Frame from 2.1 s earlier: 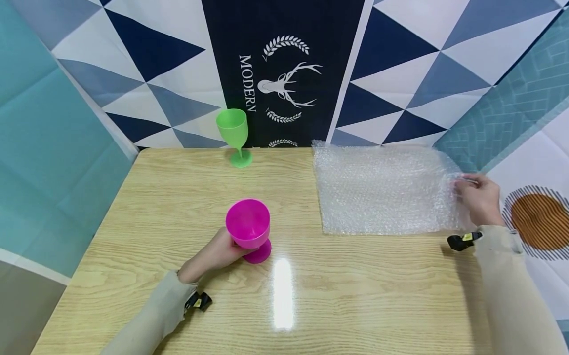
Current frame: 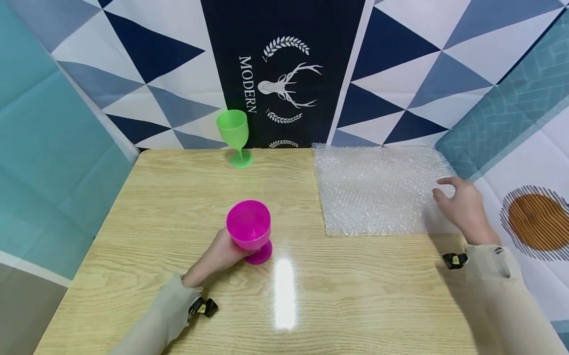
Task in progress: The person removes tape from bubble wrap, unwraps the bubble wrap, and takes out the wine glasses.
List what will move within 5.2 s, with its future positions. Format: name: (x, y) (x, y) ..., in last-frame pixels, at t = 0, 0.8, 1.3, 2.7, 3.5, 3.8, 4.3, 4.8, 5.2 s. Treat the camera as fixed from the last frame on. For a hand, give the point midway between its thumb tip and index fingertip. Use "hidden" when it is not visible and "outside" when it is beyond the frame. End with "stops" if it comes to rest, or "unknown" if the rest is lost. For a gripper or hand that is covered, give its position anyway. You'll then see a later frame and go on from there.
pink plastic wine glass: (251, 232) (253, 229) (254, 230) (257, 231) (248, 223) (248, 220) (248, 215) (252, 203) (248, 199)
left hand: (267, 235) (268, 234) (269, 238) (271, 239) (260, 235) (259, 232) (260, 224) (267, 215) (263, 211)
right hand: (448, 184) (402, 202) (380, 210) (359, 225) (358, 225) (358, 225) (357, 219) stops

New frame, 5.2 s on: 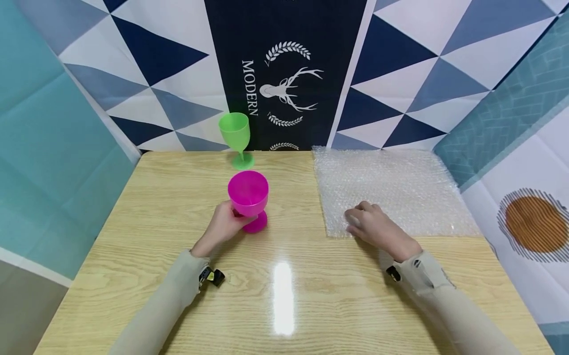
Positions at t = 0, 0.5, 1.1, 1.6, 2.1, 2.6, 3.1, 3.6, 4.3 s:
pink plastic wine glass: (249, 200) (254, 199) (257, 194) (257, 194) (258, 192) (262, 191) (260, 189) stops
left hand: (264, 212) (267, 210) (270, 207) (270, 206) (271, 204) stops

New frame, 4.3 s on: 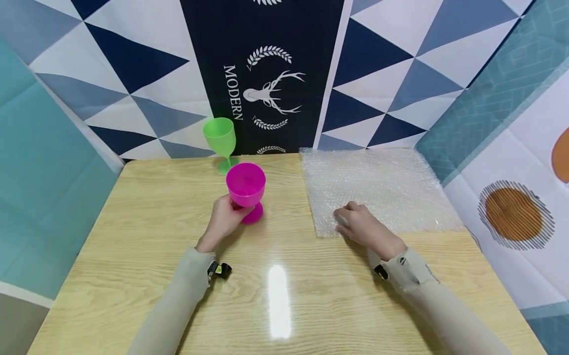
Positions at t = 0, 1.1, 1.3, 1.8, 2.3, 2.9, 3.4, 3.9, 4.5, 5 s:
pink plastic wine glass: (246, 191) (244, 189) (243, 189) (244, 188) (244, 187) (247, 187) (246, 184) (245, 181) stops
left hand: (260, 204) (259, 202) (257, 201) (257, 201) (259, 200) (260, 200) (260, 197) (259, 194) stops

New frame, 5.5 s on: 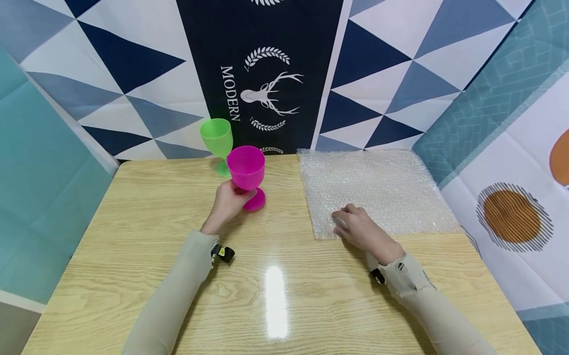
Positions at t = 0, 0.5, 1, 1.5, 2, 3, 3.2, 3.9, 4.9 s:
pink plastic wine glass: (247, 176) (245, 174) (245, 171) (245, 170) (242, 168) (243, 168) (244, 167) (245, 166) (246, 162)
left hand: (262, 189) (259, 188) (259, 184) (258, 184) (256, 180) (257, 181) (258, 181) (260, 180) (260, 175)

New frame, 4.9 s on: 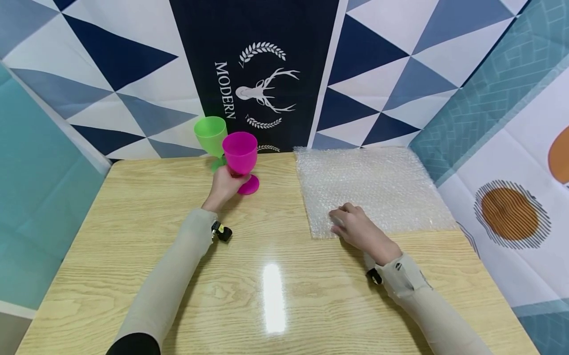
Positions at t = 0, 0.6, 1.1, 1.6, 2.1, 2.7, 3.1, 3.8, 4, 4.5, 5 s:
pink plastic wine glass: (242, 161) (245, 155) (248, 155) (247, 153) (245, 151) (247, 148) (247, 147) stops
left hand: (256, 174) (258, 169) (259, 168) (260, 167) (259, 165) (261, 162) (261, 161) (260, 159) stops

